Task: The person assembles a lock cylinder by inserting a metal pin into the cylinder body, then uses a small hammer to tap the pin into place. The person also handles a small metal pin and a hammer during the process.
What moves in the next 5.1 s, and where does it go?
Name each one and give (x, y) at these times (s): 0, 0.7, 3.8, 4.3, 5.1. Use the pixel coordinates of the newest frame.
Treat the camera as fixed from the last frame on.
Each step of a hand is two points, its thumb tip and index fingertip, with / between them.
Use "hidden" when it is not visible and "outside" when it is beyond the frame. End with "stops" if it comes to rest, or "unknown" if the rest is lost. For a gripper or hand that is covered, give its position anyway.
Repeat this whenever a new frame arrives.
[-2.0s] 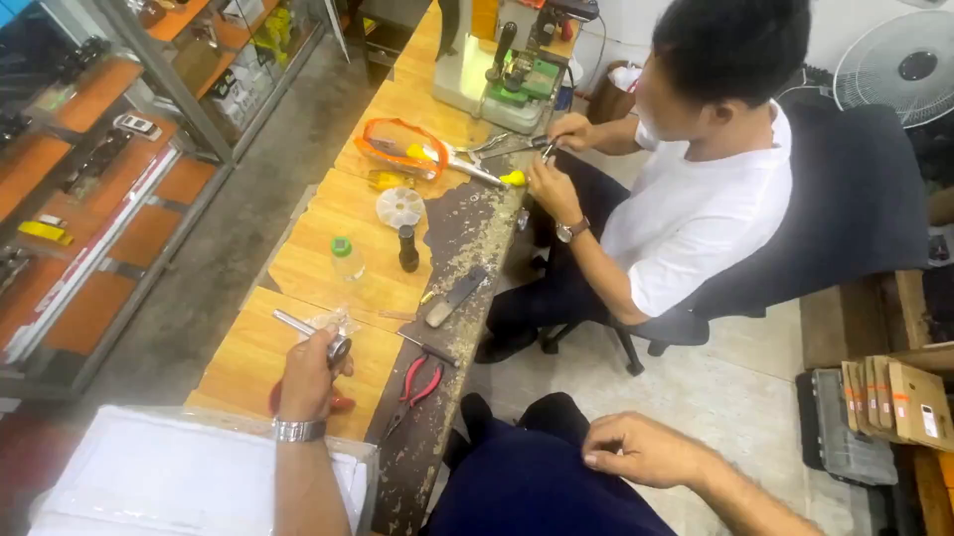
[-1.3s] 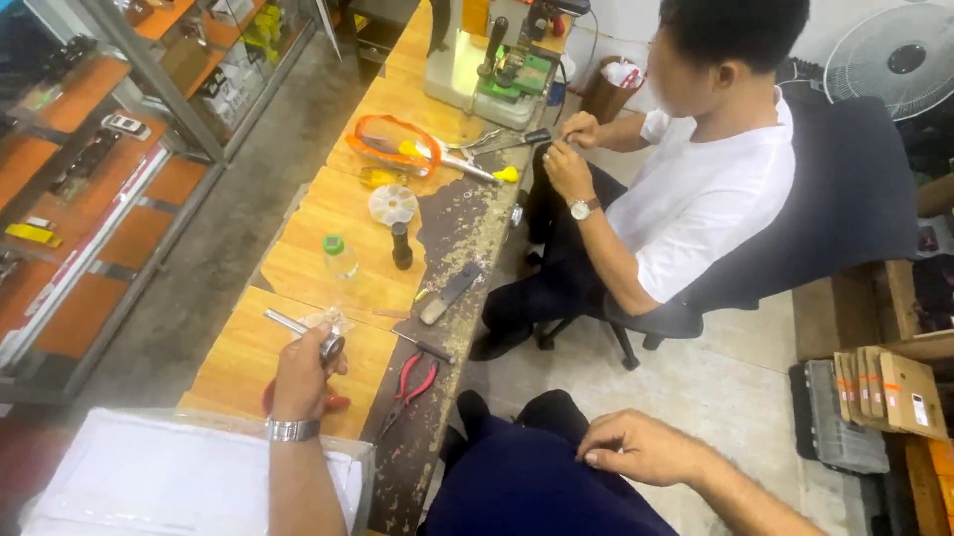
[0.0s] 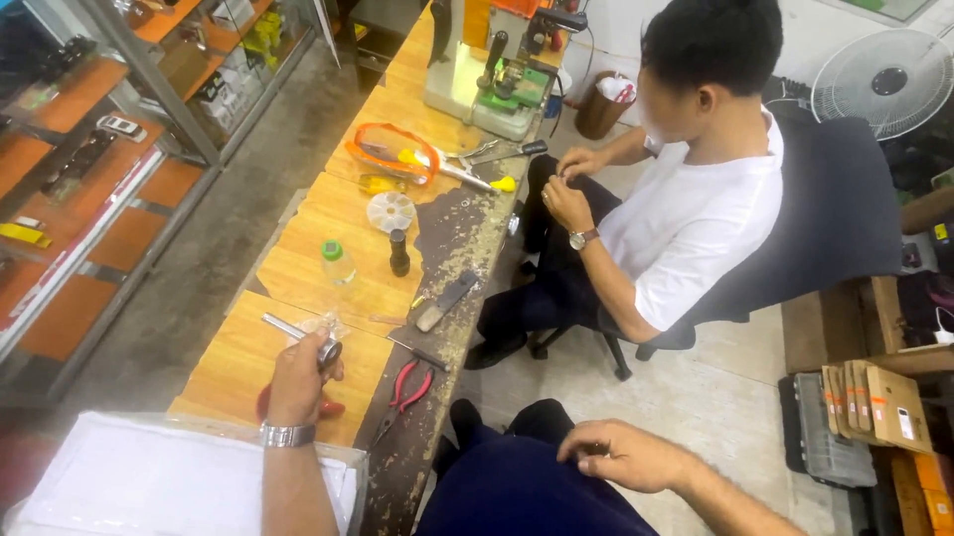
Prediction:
right hand: (583, 462)/(558, 462) (582, 468)/(584, 478) (610, 508)/(611, 497) stops

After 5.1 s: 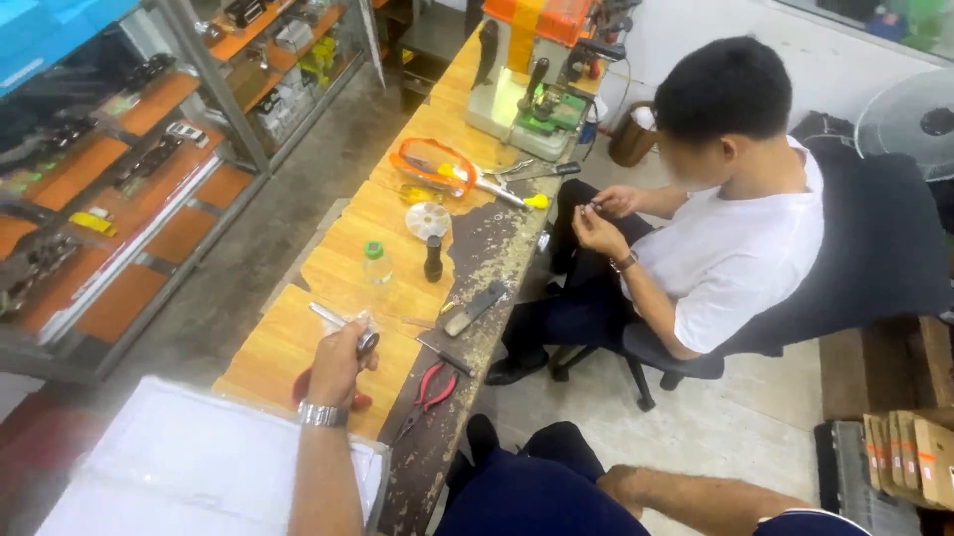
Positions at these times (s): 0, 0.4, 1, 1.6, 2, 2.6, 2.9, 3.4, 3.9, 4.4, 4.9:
thin metal pin tool with dark handle: (444, 356) (444, 356) (440, 357) (439, 351) (444, 359) (433, 348) hidden hidden hidden hidden (404, 289)
left hand: (367, 313)/(376, 355) (368, 317)/(376, 351) (368, 322)/(375, 354) (370, 323)/(378, 356) (372, 324)/(379, 357) (366, 324)/(375, 355) (366, 323)/(375, 347) (347, 314)/(362, 342) (343, 315)/(357, 346) (347, 318)/(360, 348) (372, 320)/(377, 352)
right hand: (638, 533)/(639, 526) (638, 492)/(641, 486) (452, 379)/(461, 371) (449, 359)/(451, 350) (451, 364)/(451, 356) (424, 367)/(427, 358) (395, 377)/(398, 365) (390, 376)/(396, 368) (395, 373)/(399, 367) (392, 373)/(401, 365) (389, 314)/(390, 317)

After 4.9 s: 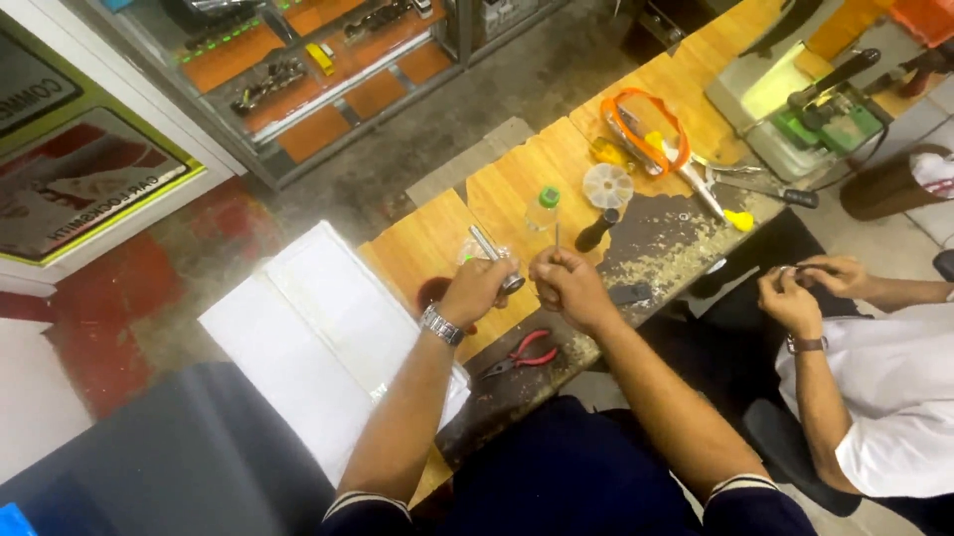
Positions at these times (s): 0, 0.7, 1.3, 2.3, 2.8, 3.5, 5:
thin metal pin tool with dark handle: (558, 246) (546, 257) hidden hidden hidden (546, 254) (549, 264)
left hand: (520, 264)/(509, 295) (517, 258)/(512, 293) (519, 260)/(510, 295) (514, 256)/(515, 266) (512, 261)/(509, 278) stops
right hand: (537, 266)/(536, 269) (530, 270)/(528, 272) (515, 302)/(519, 300) (505, 305)/(510, 303) (501, 307)/(507, 304) (526, 268)/(526, 270) (520, 273)/(521, 266)

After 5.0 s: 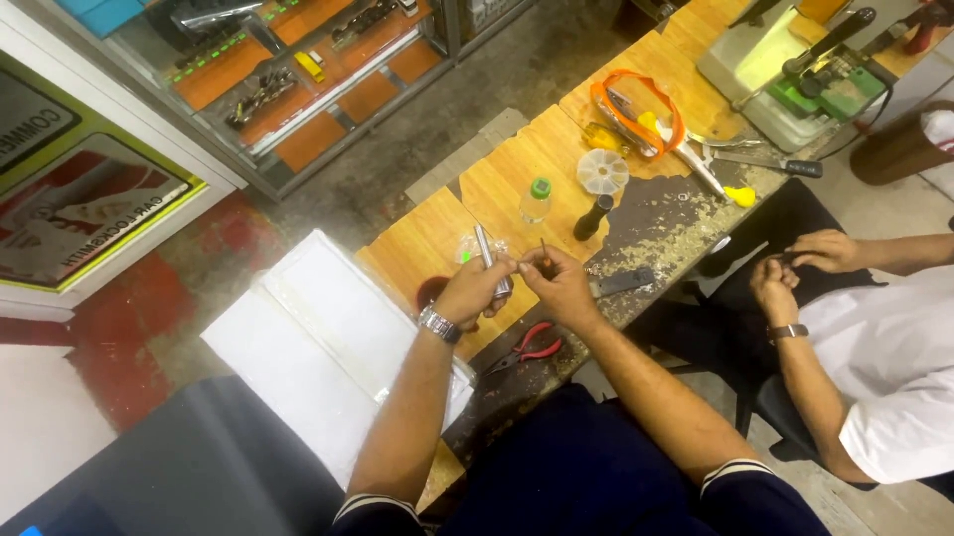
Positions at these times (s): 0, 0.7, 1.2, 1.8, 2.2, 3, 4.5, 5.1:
thin metal pin tool with dark handle: (546, 253) (540, 254) (537, 254) (537, 265) stops

